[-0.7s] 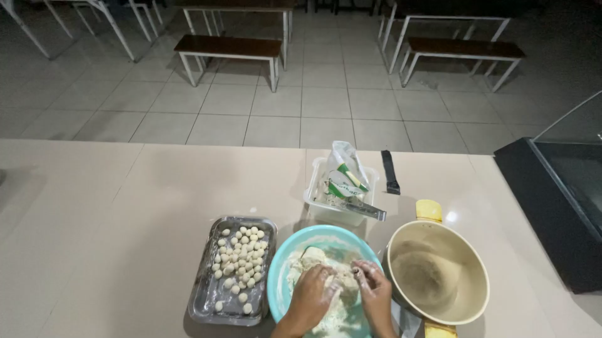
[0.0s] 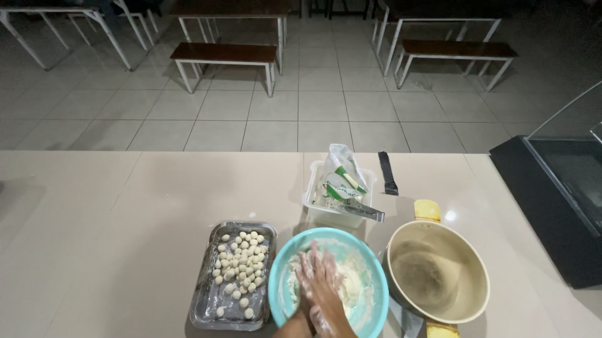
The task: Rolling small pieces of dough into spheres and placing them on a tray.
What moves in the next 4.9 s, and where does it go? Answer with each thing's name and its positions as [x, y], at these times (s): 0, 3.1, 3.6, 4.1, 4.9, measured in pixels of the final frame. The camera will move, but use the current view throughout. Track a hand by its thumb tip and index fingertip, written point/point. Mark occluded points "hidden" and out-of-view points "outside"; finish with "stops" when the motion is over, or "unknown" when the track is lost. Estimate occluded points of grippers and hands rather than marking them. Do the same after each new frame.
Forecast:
right hand: [296, 274]/[304, 252] [326, 274]/[313, 242] [304, 264]/[314, 244] [282, 278]/[305, 258] [334, 286]/[332, 276]

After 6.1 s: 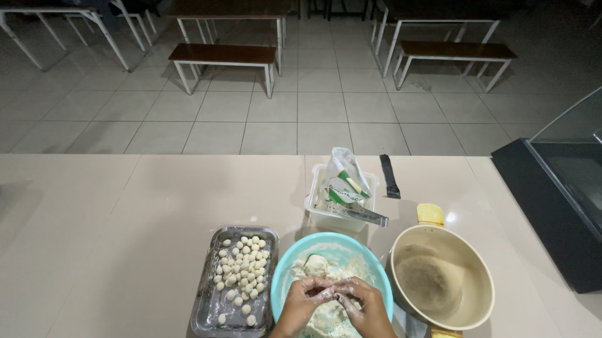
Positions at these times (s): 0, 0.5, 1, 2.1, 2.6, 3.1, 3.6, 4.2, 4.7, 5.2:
left hand: [331, 292]/[332, 287] [328, 296]/[331, 288] [326, 296]/[327, 293] [317, 268]/[337, 264] [314, 274]/[331, 262] [298, 276]/[310, 258] [313, 272]/[323, 251] unknown
right hand: [339, 298]/[335, 289] [334, 304]/[331, 285] [333, 306]/[333, 295] [331, 300]/[328, 288] [305, 276]/[321, 248] [324, 310]/[314, 266] [328, 280]/[329, 246] [315, 311]/[307, 264] [320, 271]/[316, 249] [325, 298]/[306, 265]

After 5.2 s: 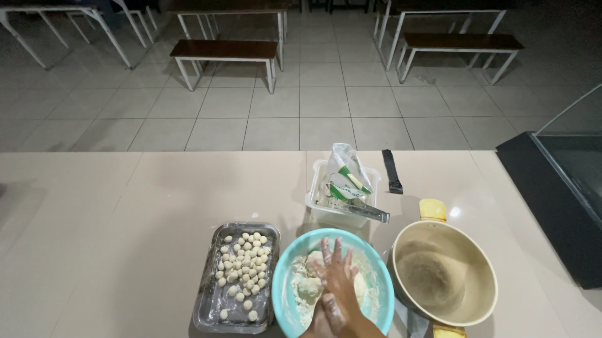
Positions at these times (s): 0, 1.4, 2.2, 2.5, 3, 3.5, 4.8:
large lump of dough: hidden [331, 287] [334, 290] [336, 291] [335, 291] [339, 286] [336, 309]
right hand: [326, 294]/[306, 261] [334, 302]/[330, 294] [339, 295]/[334, 283] [340, 292]/[338, 284] [336, 292]/[335, 289] [344, 286]/[340, 279] [337, 299]/[331, 278]

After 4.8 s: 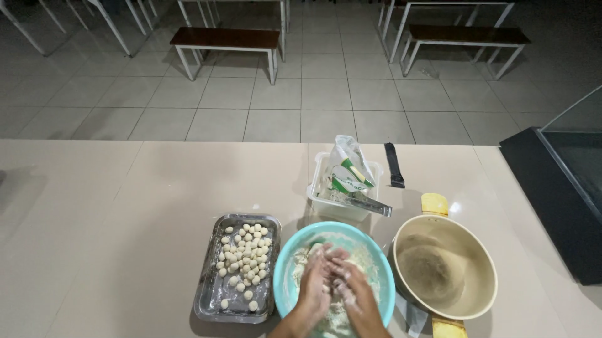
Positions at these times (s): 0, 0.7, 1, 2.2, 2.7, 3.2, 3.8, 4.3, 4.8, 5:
left hand: [323, 252]/[333, 246] [339, 259]/[352, 248] [298, 248]/[311, 229] [316, 258]/[324, 231] [320, 277]/[327, 246] [333, 275]/[330, 242] [305, 250]/[320, 227] [324, 272]/[325, 231] [328, 259]/[342, 247] [317, 251]/[333, 234]
right hand: [338, 289]/[331, 268] [340, 267]/[349, 220] [340, 269]/[345, 226] [340, 266]/[351, 222] [344, 293]/[330, 246] outside/[354, 307] [344, 284]/[349, 238] [349, 272]/[349, 230] [350, 271]/[336, 232] [309, 280]/[319, 249]

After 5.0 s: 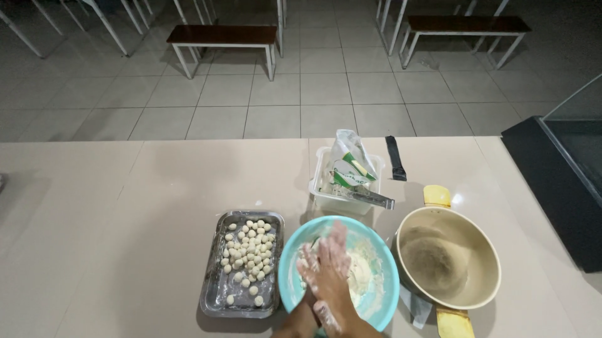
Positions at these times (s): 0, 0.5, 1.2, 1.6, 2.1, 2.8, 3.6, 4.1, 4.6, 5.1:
large lump of dough: hidden hidden [336, 270] [335, 272] [337, 270] [339, 268] [339, 266] [340, 270] [338, 271] [350, 271]
left hand: [319, 243]/[334, 227] [315, 255]/[350, 249] [256, 249]/[255, 236] [341, 272]/[339, 244] [333, 280]/[334, 253] [343, 281]/[342, 250] [339, 275]/[341, 252] [336, 269]/[339, 256] [333, 265]/[335, 255] [337, 262]/[340, 254]
right hand: [311, 273]/[321, 242] [308, 291]/[295, 262] [338, 277]/[335, 258] [342, 278]/[338, 266] [345, 267]/[343, 251] [346, 267]/[341, 261] [346, 262]/[343, 260] [347, 265]/[344, 260] [341, 267]/[342, 259] [361, 256]/[359, 242]

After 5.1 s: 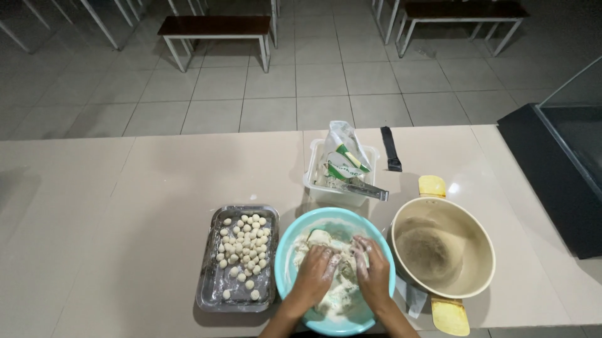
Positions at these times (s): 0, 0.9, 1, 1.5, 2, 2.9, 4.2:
left hand: [333, 259]/[336, 251] [309, 246]/[315, 225] [313, 248]/[318, 226] [320, 302]/[324, 269] [312, 246]/[323, 226] [320, 254]/[334, 232] [320, 248]/[339, 230]
right hand: [357, 252]/[355, 238] [330, 259]/[319, 225] [325, 259]/[316, 224] [309, 267]/[314, 248] [311, 272]/[309, 234] [330, 263]/[315, 227] [321, 270]/[303, 238]

